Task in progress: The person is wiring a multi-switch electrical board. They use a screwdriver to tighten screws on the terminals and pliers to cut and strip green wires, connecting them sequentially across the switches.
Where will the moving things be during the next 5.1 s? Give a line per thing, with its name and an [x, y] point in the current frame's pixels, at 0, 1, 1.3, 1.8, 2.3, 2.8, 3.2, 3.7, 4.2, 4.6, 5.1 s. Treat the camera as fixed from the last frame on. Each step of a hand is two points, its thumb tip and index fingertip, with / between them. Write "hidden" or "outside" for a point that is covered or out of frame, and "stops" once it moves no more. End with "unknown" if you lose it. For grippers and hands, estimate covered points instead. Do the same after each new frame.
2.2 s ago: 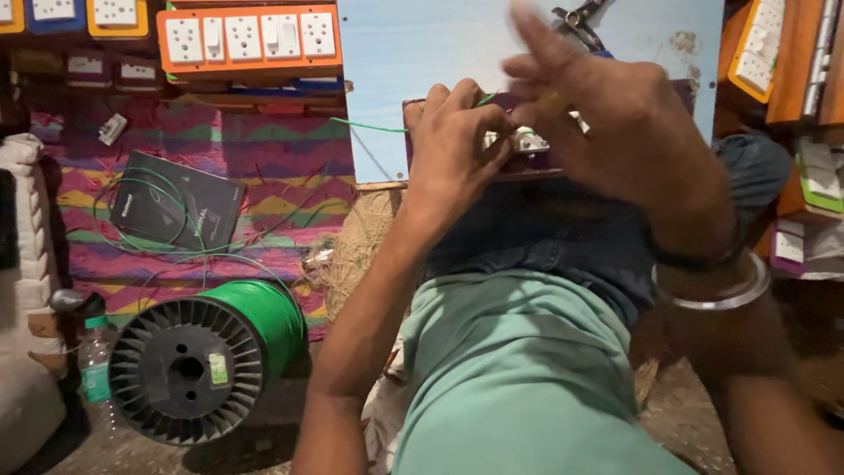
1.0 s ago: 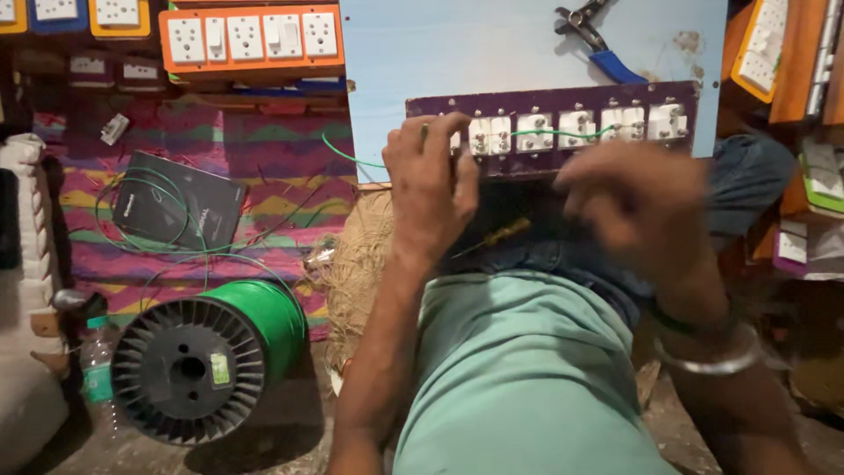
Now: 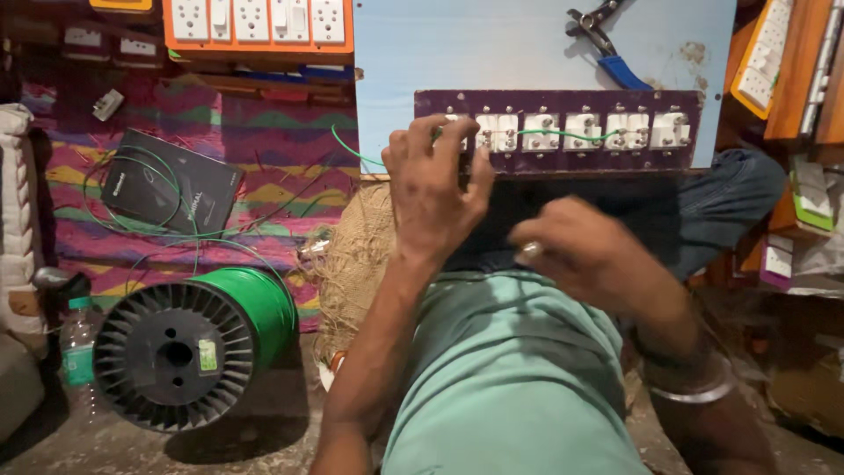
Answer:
yellow screwdriver: [530, 251] [512, 121] [512, 125] [497, 123] [511, 114] [515, 108] [516, 109] [511, 132] [514, 112] [533, 100] [558, 129]
purple switch board: [559, 132] [525, 136] [524, 138] [523, 135] [540, 134] [547, 132] [545, 131] stops
left hand: [481, 153]/[469, 125] [480, 138]/[467, 124] [482, 139]/[468, 126] [485, 140]/[472, 129] [486, 141]/[476, 129] [492, 143]/[475, 131] [489, 144]/[477, 128] [488, 143]/[481, 128] [491, 140]/[481, 128] [497, 138]/[485, 123] [506, 140]/[485, 125]
right hand: [520, 265]/[518, 241] [523, 105]/[542, 69] [521, 110]/[543, 70] [500, 130]/[474, 75] [499, 125]/[473, 42] [496, 145]/[485, 31] [505, 151]/[497, 21] [505, 93]/outside [522, 84]/outside [524, 94]/[561, 5] [582, 112]/[651, 44]

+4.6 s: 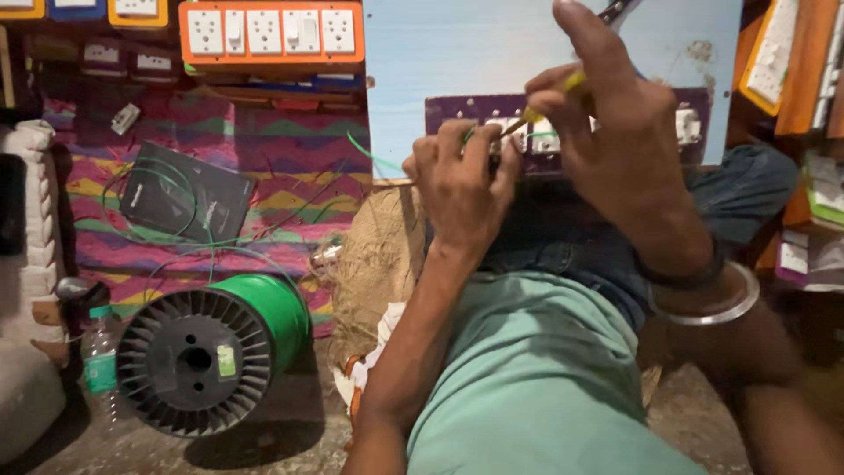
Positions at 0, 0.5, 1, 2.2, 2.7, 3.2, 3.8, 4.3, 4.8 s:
yellow screwdriver: [547, 103] [575, 129] [546, 133] hidden [783, 111] [784, 154] [783, 152] [759, 160] [769, 145]
purple switch board: [554, 136] [551, 137] [548, 137] [600, 124] [594, 133] [543, 145] [548, 144] [543, 144] [533, 141]
long green wire: [380, 161] [379, 170] [378, 167] [389, 156] [422, 186] [479, 184] [477, 182] [483, 185] [474, 183]
left hand: [510, 143]/[498, 129] [518, 145]/[498, 132] [522, 147]/[511, 137] [499, 153]/[494, 129] [489, 185]/[516, 166] [670, 156]/[662, 145] [655, 160]/[673, 142] [627, 170]/[655, 145] [627, 162]/[643, 143]
right hand: [536, 99]/[570, 15] [593, 114]/[657, 47] [534, 139]/[543, 70] [524, 145]/[543, 53] [816, 86]/[827, 67] [799, 157]/[824, 143] [778, 154]/[840, 117] [754, 157]/[791, 126] [741, 167]/[785, 126]

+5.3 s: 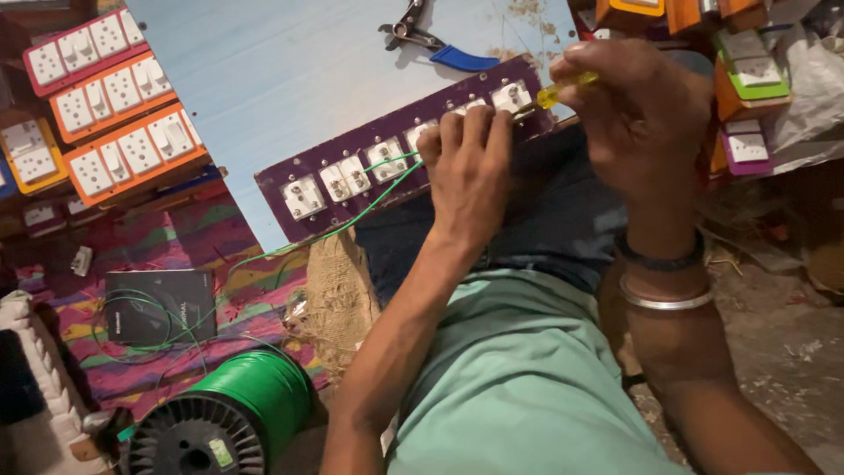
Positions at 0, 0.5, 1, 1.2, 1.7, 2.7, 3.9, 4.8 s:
yellow screwdriver: [554, 92] [567, 83] [537, 113] [556, 98] [575, 89] [579, 98] hidden [391, 113]
left hand: [500, 138]/[506, 114] [509, 130]/[512, 116] [509, 127]/[510, 115] [510, 129]/[513, 116] [515, 132]/[514, 108] [523, 121]/[511, 112] [490, 144]/[486, 129] [446, 179]/[464, 142]
right hand: [568, 82]/[580, 64] [558, 98]/[543, 57] [531, 114]/[515, 56] [541, 100]/[531, 2] [588, 76]/outside [592, 80]/[608, 39] [539, 100]/[537, 73] [409, 53]/outside

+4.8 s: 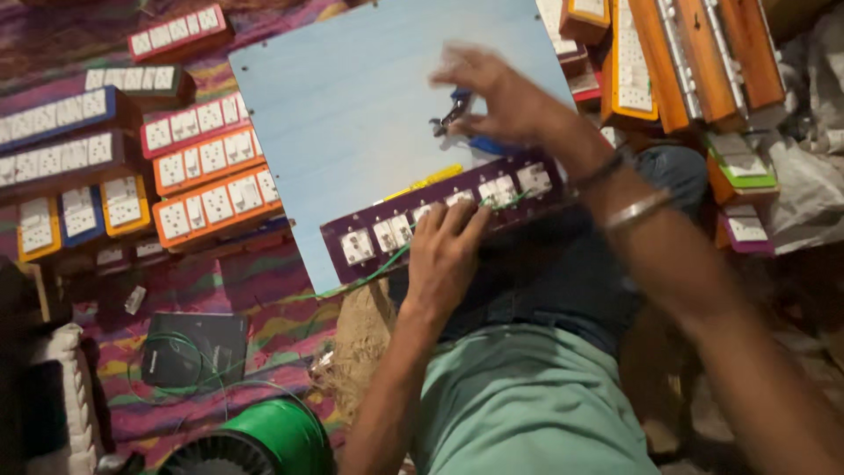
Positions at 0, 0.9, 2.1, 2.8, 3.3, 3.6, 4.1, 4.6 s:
blue-handled pliers: [464, 121] [519, 91] [525, 244] [545, 255] [612, 214] [578, 203] [580, 221] [572, 222]
long green wire: [382, 269] [386, 267] [386, 264] [395, 273] [373, 270] [396, 259] stops
left hand: [469, 234]/[485, 205] [499, 213]/[496, 206] [483, 212]/[492, 200] [496, 221]/[503, 203] [478, 202]/[455, 212] [502, 210]/[508, 190] [529, 183]/[528, 172] [532, 192]/[532, 179]
right hand: [444, 135]/[425, 79] [528, 116]/[526, 70] [523, 260]/[510, 230] [535, 261]/[529, 201] [583, 228]/[597, 180] [563, 215]/[577, 166] [568, 229]/[578, 178] [561, 235]/[567, 183]

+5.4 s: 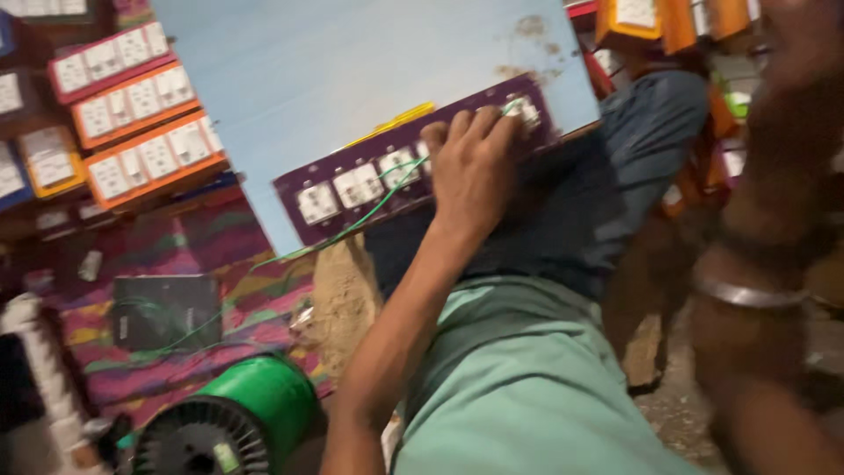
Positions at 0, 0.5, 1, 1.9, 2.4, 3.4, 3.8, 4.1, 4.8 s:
yellow screwdriver: [393, 123] [393, 123] outside [530, 132] [519, 142] [517, 130] [521, 141] [511, 145] [555, 80]
blue-handled pliers: [471, 118] [422, 91] [441, 50] stops
purple switch board: [415, 158] [420, 166] [403, 160] [402, 157] [402, 160] [404, 155] [399, 159] stops
long green wire: [363, 219] [337, 242] [348, 230] [344, 224] [344, 227] [342, 224] [339, 227] [337, 228] [341, 223]
left hand: [522, 133]/[520, 128] [428, 151]/[423, 132] [482, 143]/[473, 127] [448, 125]/[443, 126] [442, 125]/[441, 124] [448, 124]/[442, 119] [444, 122]/[439, 119] [443, 126]/[439, 120] [486, 146]/[451, 117]
right hand: [571, 120]/[564, 107] [374, 88]/[366, 43] outside [499, 129]/[505, 112] [486, 121]/[490, 111] [502, 135]/[486, 117] [499, 126]/[486, 110] [504, 123]/[488, 114] [550, 81]/[546, 46]

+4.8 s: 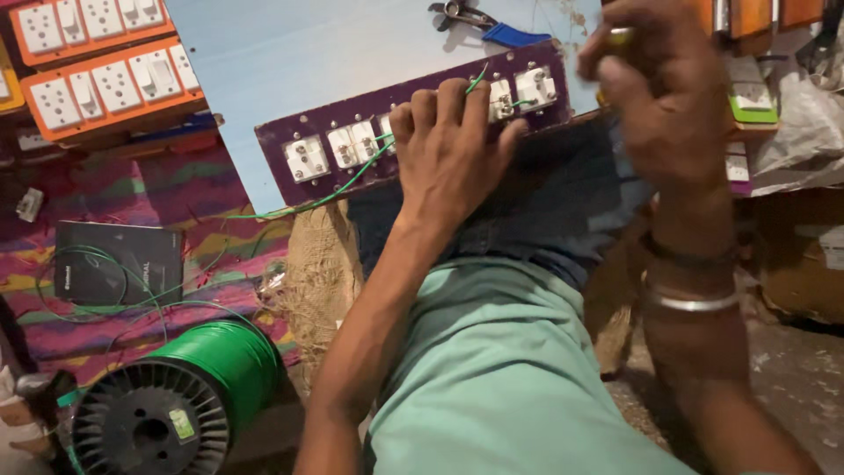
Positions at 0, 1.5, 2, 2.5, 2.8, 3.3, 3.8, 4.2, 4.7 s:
yellow screwdriver: [612, 59] [569, 101] [551, 111] [542, 98] [537, 88] [562, 90] [552, 87] [540, 98] [541, 91]
left hand: [509, 125]/[480, 88] [512, 107]/[478, 97] [506, 107]/[477, 96] [506, 113]/[483, 97] [496, 112]/[492, 104] [497, 124]/[495, 119] [502, 116]/[497, 115] [502, 115]/[492, 120] [505, 118]/[499, 118]
right hand: [598, 62]/[604, 22] [601, 83]/[684, 25] [561, 86]/[592, 33] [548, 74]/[545, 21] [556, 79]/outside [571, 99]/[559, 4] [552, 83]/outside [537, 88]/outside [541, 81]/[542, 2]

